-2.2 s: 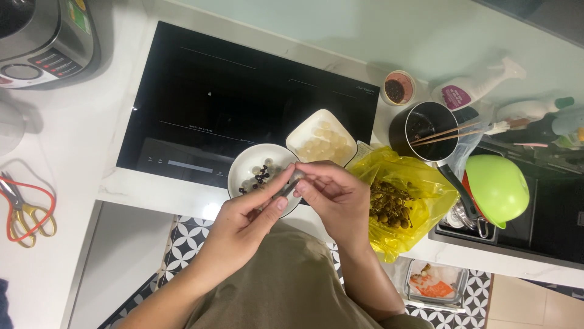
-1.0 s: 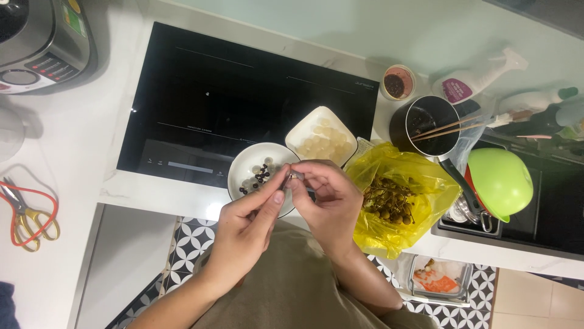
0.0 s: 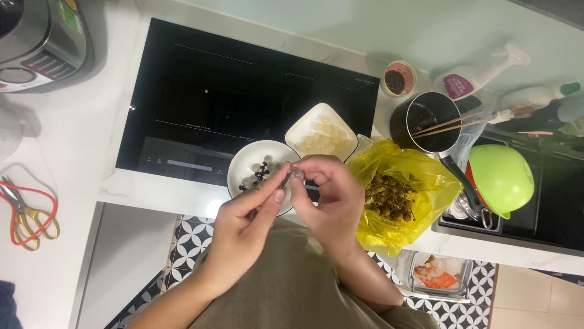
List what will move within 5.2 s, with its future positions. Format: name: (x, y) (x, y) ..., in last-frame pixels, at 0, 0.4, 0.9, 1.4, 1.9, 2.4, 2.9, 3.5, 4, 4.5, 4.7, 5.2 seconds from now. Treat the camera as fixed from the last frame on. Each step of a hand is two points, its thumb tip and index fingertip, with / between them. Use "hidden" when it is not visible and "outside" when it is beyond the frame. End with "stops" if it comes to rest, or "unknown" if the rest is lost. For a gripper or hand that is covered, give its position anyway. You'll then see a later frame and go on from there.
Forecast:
small paring knife: (282, 185) (277, 188) (278, 185) (277, 184) (280, 187) (278, 189) (263, 187) (234, 194) (206, 181) (228, 179) (231, 178) (231, 174)
peeled longan fruit: (297, 174) (293, 170) (290, 173) (290, 168) (288, 171) (285, 179) (273, 178) hidden hidden hidden hidden hidden
left hand: (284, 201)/(289, 170) (282, 205)/(287, 166) (274, 198)/(286, 170) (278, 200)/(284, 167) (283, 201)/(285, 169) (273, 202)/(280, 172) (265, 196)/(269, 170) (240, 202)/(239, 171) (205, 187)/(207, 168) (229, 188)/(236, 169) (234, 187)/(239, 169) (236, 182)/(240, 166)
right hand: (289, 186)/(300, 163) (295, 183)/(299, 160) (294, 188)/(300, 167) (290, 180)/(298, 161) (293, 181)/(295, 165) (294, 186)/(284, 171) (278, 186)/(277, 187) (293, 156)/(291, 144) (268, 158)/(262, 154) (263, 169)/(262, 173) (270, 167)/(261, 159) (268, 175)/(260, 170)

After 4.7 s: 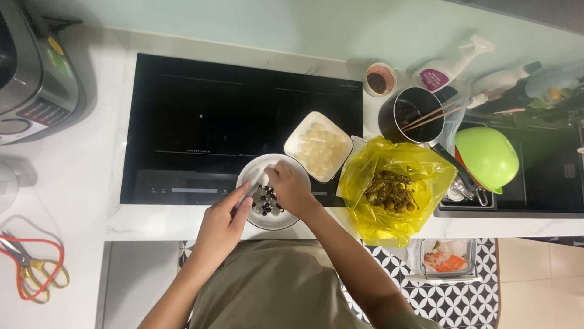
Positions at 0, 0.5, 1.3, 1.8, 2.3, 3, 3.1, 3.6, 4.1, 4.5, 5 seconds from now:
small paring knife: (246, 195) (246, 191) (280, 196) (288, 196) (289, 193) (293, 199) (294, 199) (294, 193) (295, 198) (300, 192) (296, 195)
peeled longan fruit: hidden hidden (292, 185) (298, 184) (300, 180) (305, 186) (305, 185) (305, 179) stops
left hand: (251, 203)/(252, 185) (252, 198)/(253, 181) (278, 209)/(284, 182) (289, 214)/(292, 182) (291, 208)/(295, 178) (294, 214)/(301, 182) (295, 214)/(303, 182) (293, 204)/(300, 172) (298, 215)/(302, 180) (300, 208)/(306, 178) (299, 210)/(302, 176)
right hand: (276, 179)/(267, 172) (275, 187)/(268, 183) (299, 186)/(291, 175) (297, 197)/(299, 179) (298, 192)/(303, 174) (303, 198)/(304, 177) (305, 197)/(305, 178) (305, 191)/(314, 174) (308, 195)/(307, 174) (305, 190)/(311, 175) (306, 192)/(307, 171)

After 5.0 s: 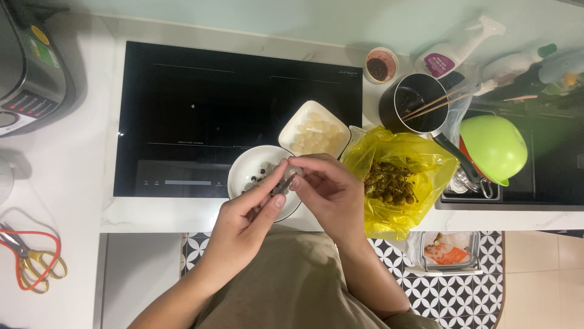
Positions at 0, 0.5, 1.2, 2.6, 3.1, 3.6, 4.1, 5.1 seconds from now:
small paring knife: (280, 187) (286, 183) (287, 186) (281, 188) (276, 186) (267, 185) (258, 190) (219, 192)
peeled longan fruit: (293, 171) (300, 174) (301, 173) (288, 172) (287, 172) (278, 172) (267, 180) hidden
left hand: (283, 203)/(287, 166) (285, 201)/(292, 171) (287, 202)/(294, 170) (281, 206)/(283, 165) (276, 204)/(281, 169) (269, 198)/(271, 165) (255, 205)/(263, 175) (220, 198)/(216, 173)
right hand: (292, 184)/(292, 161) (295, 183)/(297, 166) (299, 183)/(299, 165) (297, 175)/(297, 170) (289, 184)/(292, 166) (286, 180)/(282, 161) (270, 195)/(261, 171) (270, 163)/(266, 162)

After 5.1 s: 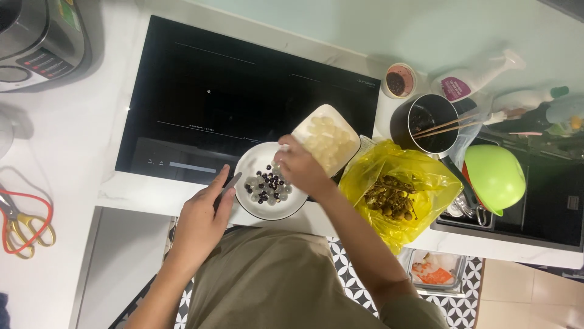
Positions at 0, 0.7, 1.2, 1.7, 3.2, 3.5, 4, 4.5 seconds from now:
small paring knife: (229, 186) (259, 181) (273, 193) (284, 188) (284, 187) (285, 192) (289, 191) (288, 187)
peeled longan fruit: hidden (273, 172) (288, 177) (294, 176) (299, 172) (300, 174) (301, 177) (301, 172)
left hand: (230, 192)/(228, 166) (252, 191)/(258, 173) (276, 210)/(283, 177) (284, 207)/(290, 175) (283, 205)/(293, 170) (289, 209)/(295, 172) stops
right hand: (280, 164)/(277, 162) (284, 168)/(275, 165) (287, 192)/(286, 169) (289, 189)/(293, 173) (299, 184)/(309, 166) (299, 190)/(302, 164) (301, 188)/(299, 170) (298, 187)/(302, 164)

